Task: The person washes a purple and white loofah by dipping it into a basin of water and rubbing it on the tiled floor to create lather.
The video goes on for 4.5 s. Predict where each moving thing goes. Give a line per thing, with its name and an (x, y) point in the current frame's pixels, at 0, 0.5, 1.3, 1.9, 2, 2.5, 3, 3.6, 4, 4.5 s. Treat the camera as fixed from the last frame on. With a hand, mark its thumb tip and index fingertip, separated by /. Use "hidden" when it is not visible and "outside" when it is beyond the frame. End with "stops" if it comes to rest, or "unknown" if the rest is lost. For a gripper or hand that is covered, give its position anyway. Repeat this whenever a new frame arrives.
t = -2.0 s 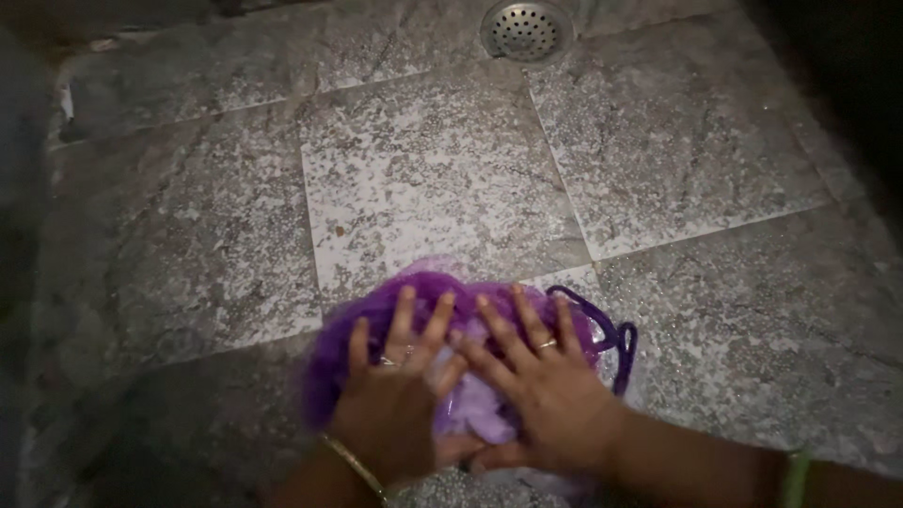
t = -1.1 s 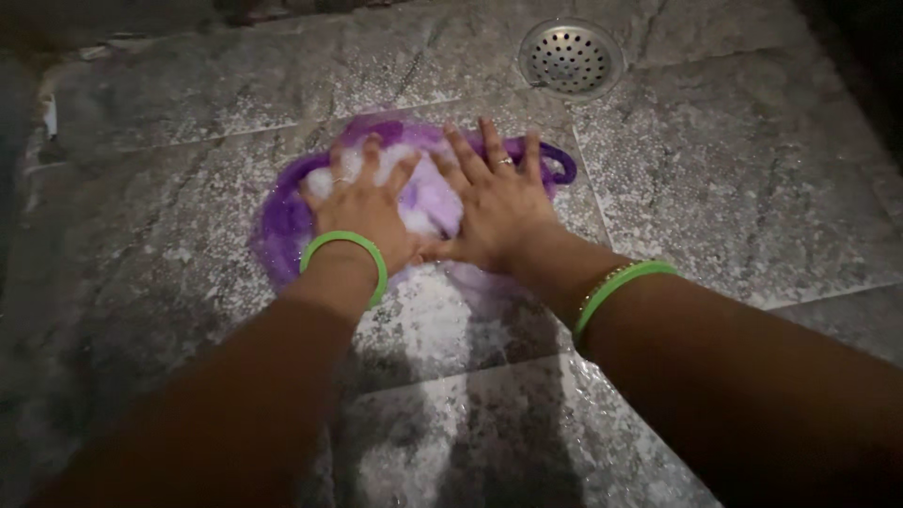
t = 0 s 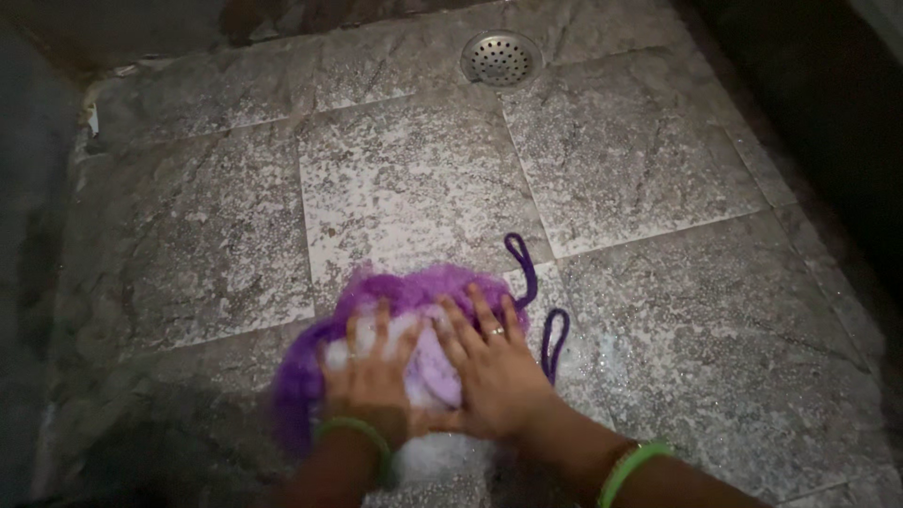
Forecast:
purple and white mesh loofah: (406, 356) (406, 334) (390, 237) (403, 183) (415, 179) (522, 182) (567, 270) (433, 316) (350, 259) (426, 191)
left hand: (445, 426)/(412, 319) (451, 401)/(413, 296) (419, 292)/(398, 200) (438, 222)/(406, 148) (452, 220)/(417, 145) (559, 225)/(533, 151) (589, 325)/(599, 240) (456, 390)/(457, 297) (400, 322)/(363, 233) (466, 233)/(437, 161)
right hand: (422, 427)/(439, 314) (421, 397)/(434, 291) (395, 285)/(415, 197) (430, 230)/(421, 144) (438, 226)/(433, 141) (540, 233)/(555, 154) (571, 329)/(621, 250) (439, 386)/(484, 301) (361, 319)/(380, 232) (445, 241)/(451, 156)

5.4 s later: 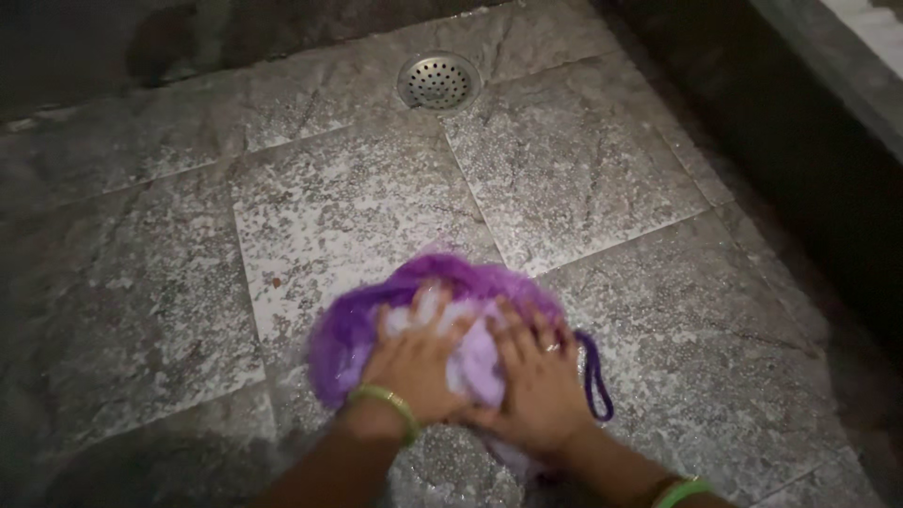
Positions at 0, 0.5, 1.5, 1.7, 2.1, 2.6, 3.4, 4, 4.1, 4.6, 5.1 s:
purple and white mesh loofah: (443, 339) (290, 424) (479, 264) (413, 236) (279, 287) (342, 397) (432, 231) (259, 341) (279, 372) (479, 333) (590, 256)
left hand: (482, 412)/(473, 307) (366, 423)/(336, 332) (503, 321)/(506, 247) (436, 289)/(439, 215) (322, 334)/(296, 258) (445, 428)/(387, 364) (456, 260)/(434, 204) (295, 366)/(238, 323) (315, 397)/(250, 361) (525, 357)/(455, 301) (592, 304)/(595, 248)
right hand: (448, 417)/(490, 314) (332, 501)/(332, 394) (507, 303)/(527, 245) (439, 269)/(456, 217) (304, 316)/(304, 253) (395, 430)/(339, 384) (458, 255)/(478, 197) (297, 354)/(284, 296) (323, 382)/(300, 327) (523, 345)/(499, 290) (618, 281)/(645, 239)

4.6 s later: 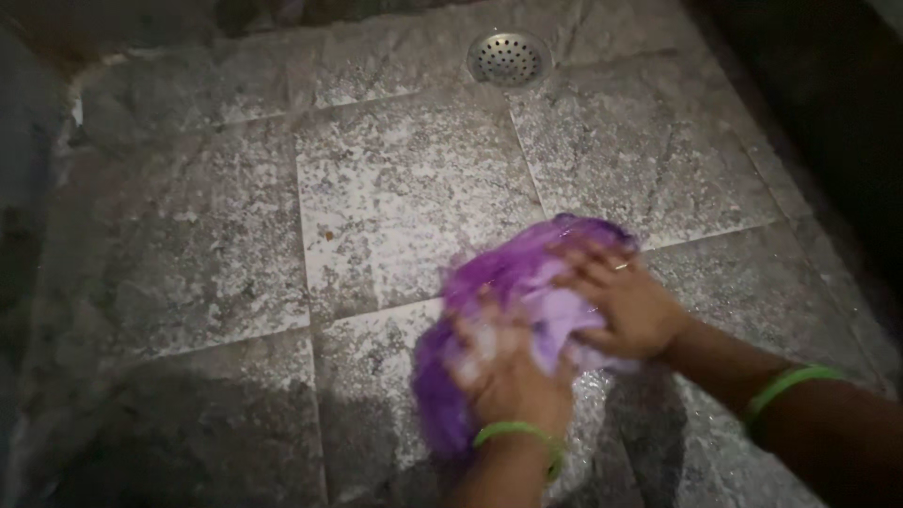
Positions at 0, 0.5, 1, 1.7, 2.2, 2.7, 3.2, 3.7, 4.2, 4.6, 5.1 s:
purple and white mesh loofah: (525, 317) (646, 257) (465, 182) (458, 385) (567, 328) (424, 170) (233, 150) (103, 212) (120, 366) (223, 361) (461, 263)
left hand: (572, 346)/(507, 283) (647, 304)/(656, 249) (454, 213)/(449, 167) (437, 415)/(409, 356) (575, 403)/(573, 331) (432, 220)/(423, 162) (233, 197)/(207, 150) (110, 272)/(60, 265) (144, 402)/(111, 440) (243, 400)/(224, 434) (469, 292)/(440, 298)
right hand: (567, 336)/(548, 279) (670, 287)/(704, 248) (473, 210)/(507, 170) (486, 458)/(480, 363) (596, 389)/(588, 349) (444, 218)/(456, 162) (258, 204)/(266, 143) (107, 279)/(121, 218) (158, 404)/(137, 340) (267, 416)/(236, 336) (483, 298)/(493, 232)

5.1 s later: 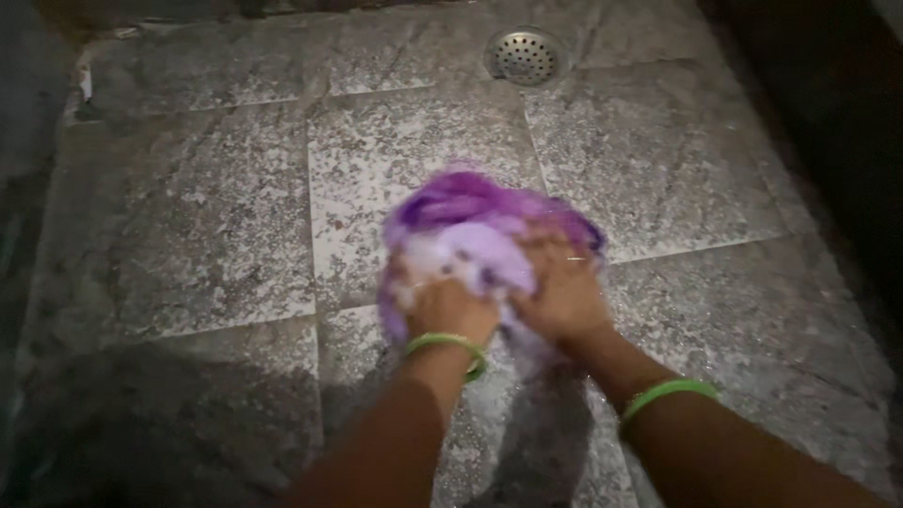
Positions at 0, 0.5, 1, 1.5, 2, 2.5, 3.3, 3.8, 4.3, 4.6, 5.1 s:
purple and white mesh loofah: (483, 254) (632, 312) (427, 311) (443, 282) (450, 266) (562, 337) (385, 313) (598, 340) (437, 330) (525, 330) (524, 339)
left hand: (489, 283)/(459, 288) (632, 383)/(600, 343) (424, 350)/(387, 336) (442, 325)/(405, 281) (438, 313)/(413, 280) (552, 407)/(544, 345) (364, 358)/(341, 313) (593, 432)/(609, 378) (463, 363)/(426, 320) (572, 398)/(540, 330) (540, 425)/(530, 354)
right hand: (502, 289)/(517, 226) (630, 344)/(680, 293) (441, 373)/(462, 298) (459, 337)/(477, 267) (463, 316)/(483, 251) (561, 372)/(602, 309) (413, 391)/(424, 313) (607, 393)/(647, 332) (468, 419)/(464, 345) (557, 399)/(572, 331) (512, 439)/(542, 355)

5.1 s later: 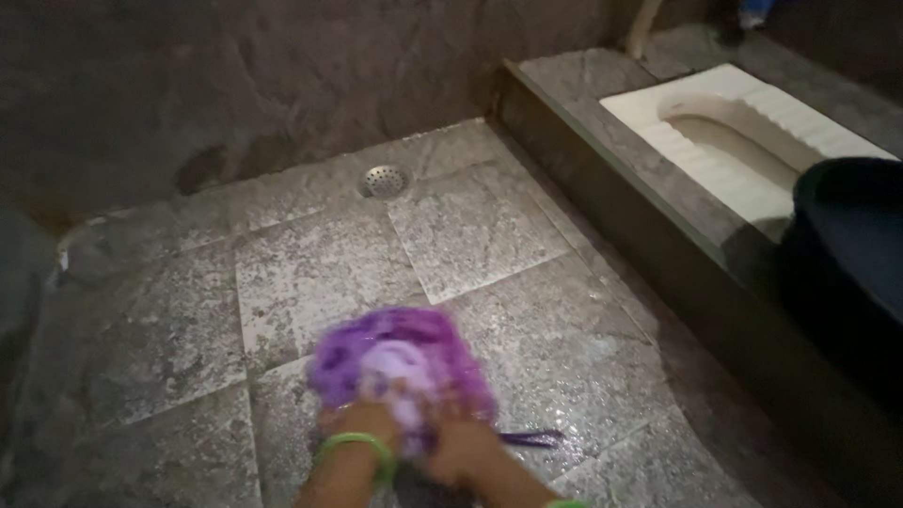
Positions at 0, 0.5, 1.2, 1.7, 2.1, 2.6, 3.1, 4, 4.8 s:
purple and white mesh loofah: (401, 374) (359, 370) (315, 361) (442, 355) (423, 328) (412, 339) (412, 346) (416, 355) (450, 349)
left hand: (423, 438)/(412, 388) (414, 408)/(394, 374) (308, 384)/(280, 364) (464, 430)/(485, 399) (386, 363)/(365, 339) (406, 377)/(373, 349) (380, 374)/(355, 347) (403, 400)/(416, 351) (429, 400)/(427, 346)
right hand: (400, 455)/(423, 386) (415, 413)/(413, 377) (353, 427)/(362, 379) (456, 357)/(476, 314) (470, 320)/(494, 281) (453, 356)/(482, 332) (439, 379)/(445, 311) (412, 408)/(428, 333) (455, 384)/(471, 333)

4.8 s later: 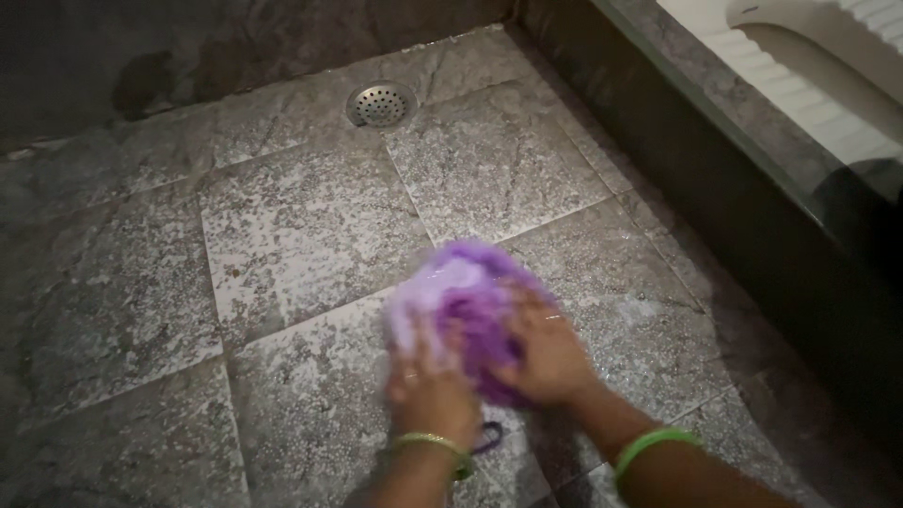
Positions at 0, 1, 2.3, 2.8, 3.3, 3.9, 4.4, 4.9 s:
purple and white mesh loofah: (471, 317) (500, 293) (371, 310) (461, 282) (370, 313) (371, 331) (464, 288) (359, 342)
left hand: (449, 376)/(443, 314) (505, 370)/(484, 317) (396, 336)/(340, 332) (470, 325)/(430, 304) (413, 332)/(351, 299) (400, 383)/(380, 316) (471, 326)/(470, 274) (380, 393)/(363, 326)
right hand: (478, 357)/(494, 297) (517, 346)/(540, 285) (401, 388)/(409, 317) (463, 346)/(485, 304) (405, 378)/(422, 296) (390, 414)/(411, 328) (461, 344)/(500, 285) (379, 424)/(397, 335)

